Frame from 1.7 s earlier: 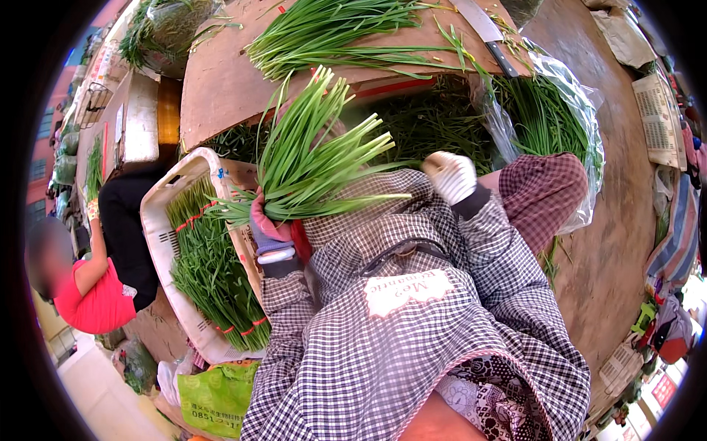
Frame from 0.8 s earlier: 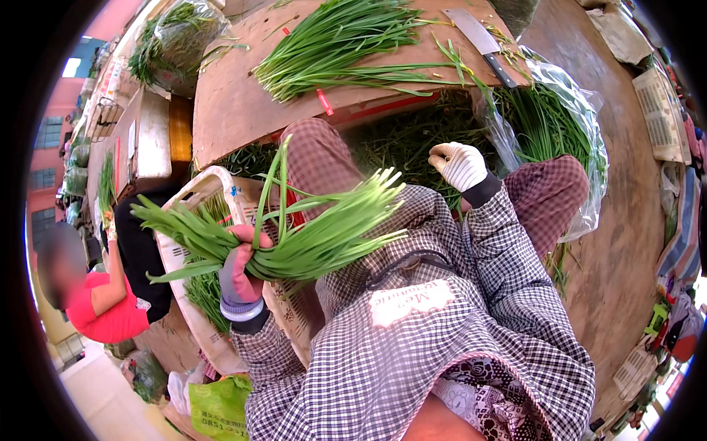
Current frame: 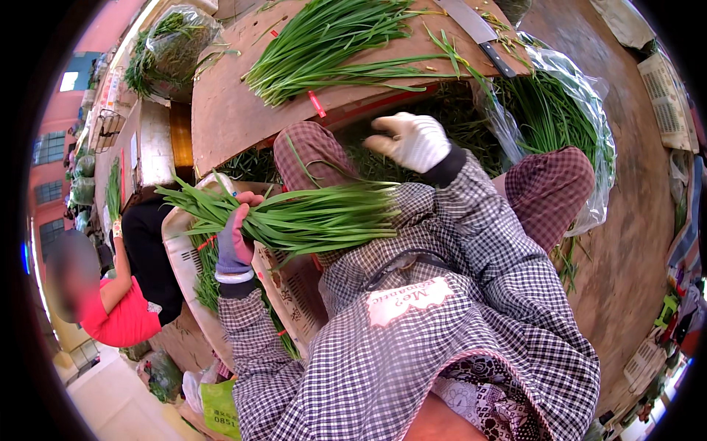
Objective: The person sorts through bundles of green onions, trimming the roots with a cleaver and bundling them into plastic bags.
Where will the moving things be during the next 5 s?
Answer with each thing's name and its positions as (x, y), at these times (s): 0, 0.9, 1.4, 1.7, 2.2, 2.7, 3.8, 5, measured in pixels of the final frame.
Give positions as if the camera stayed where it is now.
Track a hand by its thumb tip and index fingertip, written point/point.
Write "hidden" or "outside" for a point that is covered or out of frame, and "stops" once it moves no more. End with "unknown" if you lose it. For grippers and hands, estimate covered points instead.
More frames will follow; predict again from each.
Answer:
bunch of green onions: (296, 219) (469, 65) (382, 80) (386, 76) (388, 83) (378, 79) (379, 81) (376, 92)
left hand: (241, 206)/(249, 194) (307, 146)/(311, 119) (412, 145)/(424, 141) (418, 152)/(424, 141) (388, 136)/(412, 130) (396, 146)/(417, 141) (394, 146)/(414, 144) (388, 167)/(400, 163)
right hand: (368, 148)/(378, 128) (433, 99)/(428, 93) (427, 98)/(429, 92) (410, 138)/(418, 111) (427, 128)/(431, 107) (419, 133)/(415, 122) (410, 160)/(418, 156) (465, 78)/(464, 77)

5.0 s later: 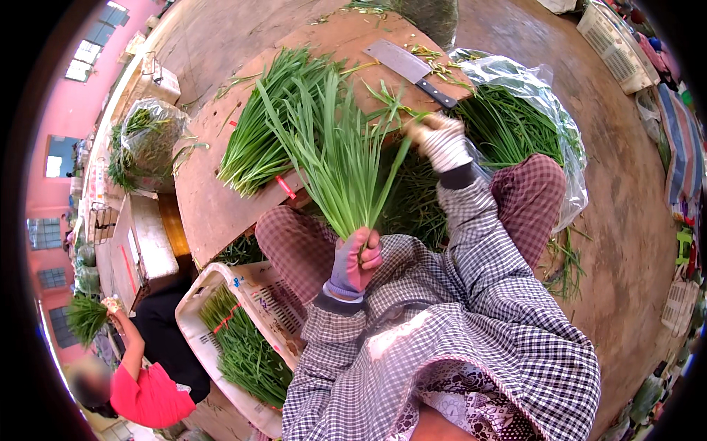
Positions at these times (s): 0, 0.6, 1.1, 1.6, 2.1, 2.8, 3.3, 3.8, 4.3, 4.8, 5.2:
bunch of green onions: (335, 165) (336, 149) (342, 154) (340, 158) (344, 158) (342, 158) (345, 153) (350, 151) (352, 151) (359, 156) (357, 156)
left hand: (363, 231)/(373, 223) (380, 217)/(380, 217) (358, 212)/(381, 206) (349, 210)/(381, 202) (352, 211)/(377, 198) (354, 212)/(380, 200) (367, 211)/(385, 204) (375, 210)/(387, 210) (400, 219)/(397, 212) stops
right hand: (409, 127)/(409, 125) (368, 213)/(376, 195) (380, 202)/(389, 194) (374, 218)/(384, 214) (383, 224)/(393, 218) (368, 224)/(389, 214) (381, 213)/(387, 208) (388, 211)/(392, 211) (375, 221)/(387, 193) (394, 198)/(385, 190) (397, 199)/(400, 200)

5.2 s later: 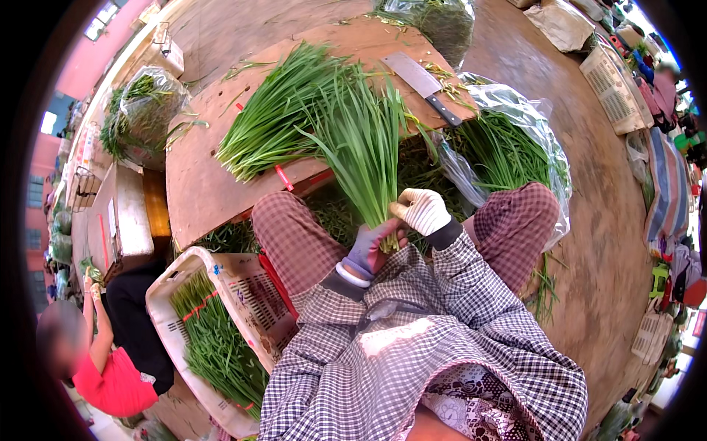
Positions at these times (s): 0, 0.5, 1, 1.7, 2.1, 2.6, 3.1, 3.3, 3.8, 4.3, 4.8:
left hand: (393, 220)/(398, 216) (393, 219)/(398, 216) (393, 218)/(400, 214) (386, 218)/(399, 213) (387, 225)/(387, 223) (373, 219)/(381, 222) (379, 222)/(388, 221) (384, 226)/(385, 221) (397, 231)/(394, 221) (393, 233)/(388, 228) (395, 229)/(390, 227)
right hand: (394, 204)/(396, 205) (390, 208)/(399, 205) (392, 204)/(395, 203) (396, 204)/(397, 206) (390, 205)/(394, 205) (395, 205)/(396, 203) (393, 209)/(394, 207) (391, 211)/(392, 209) (382, 217)/(384, 203) (374, 224)/(385, 211) (382, 221)/(391, 214)

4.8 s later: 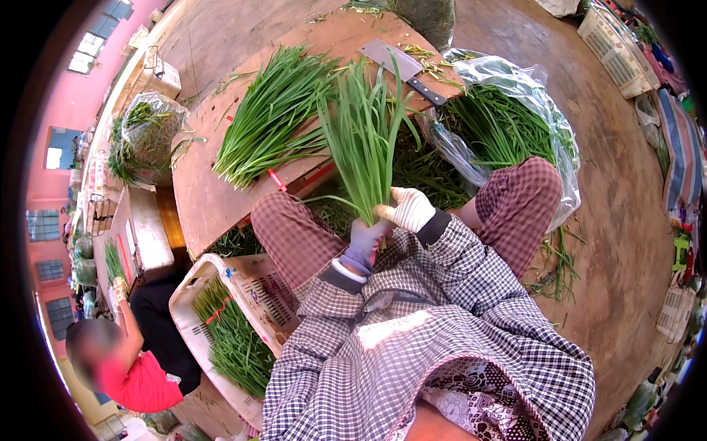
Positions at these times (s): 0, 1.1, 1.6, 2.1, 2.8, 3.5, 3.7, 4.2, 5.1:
bunch of green onions: (362, 149) (362, 155) (344, 161) (326, 148) (334, 151) (329, 148) (332, 146) (331, 143) (335, 148)
left hand: (390, 218)/(387, 215) (374, 228)/(370, 217) (354, 239)/(348, 232) (356, 206)/(354, 193) (338, 191)/(367, 185) (342, 189)/(369, 187) (346, 190)/(371, 189) (352, 194)/(372, 187) (338, 184)/(374, 178)
right hand: (377, 211)/(387, 203) (373, 137)/(377, 135) (448, 134)/(457, 139) (377, 200)/(383, 188) (366, 203)/(375, 196) (358, 214)/(368, 210) (358, 210)/(371, 207) (355, 212)/(360, 211) (374, 251)/(375, 247)

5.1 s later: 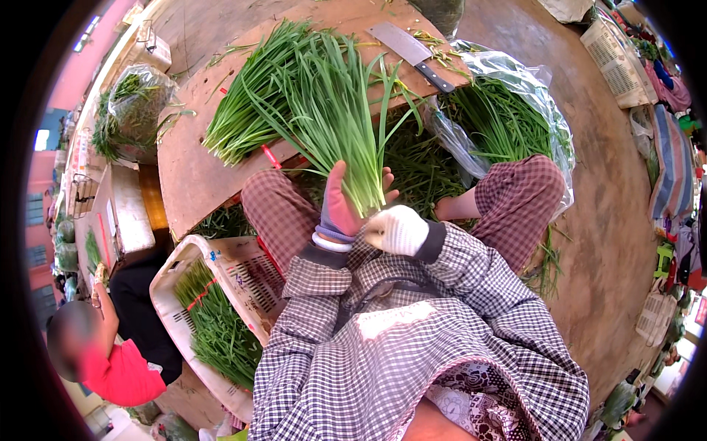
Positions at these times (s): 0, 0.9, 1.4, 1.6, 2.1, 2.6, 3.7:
bunch of green onions: (337, 127) (341, 123) (336, 123) (338, 123) (343, 122) (338, 121) (291, 106)
left hand: (338, 164)/(376, 161) (351, 176)/(373, 168) (348, 175)/(371, 170) (347, 173)/(372, 165) (346, 167)/(375, 161) (365, 174)/(375, 172) (235, 157)/(223, 126)
right hand: (372, 237)/(373, 233) (375, 196)/(381, 195) (362, 176)/(375, 174) (393, 163)/(396, 164) (385, 190)/(396, 188) (374, 204)/(384, 209) (269, 156)/(280, 152)

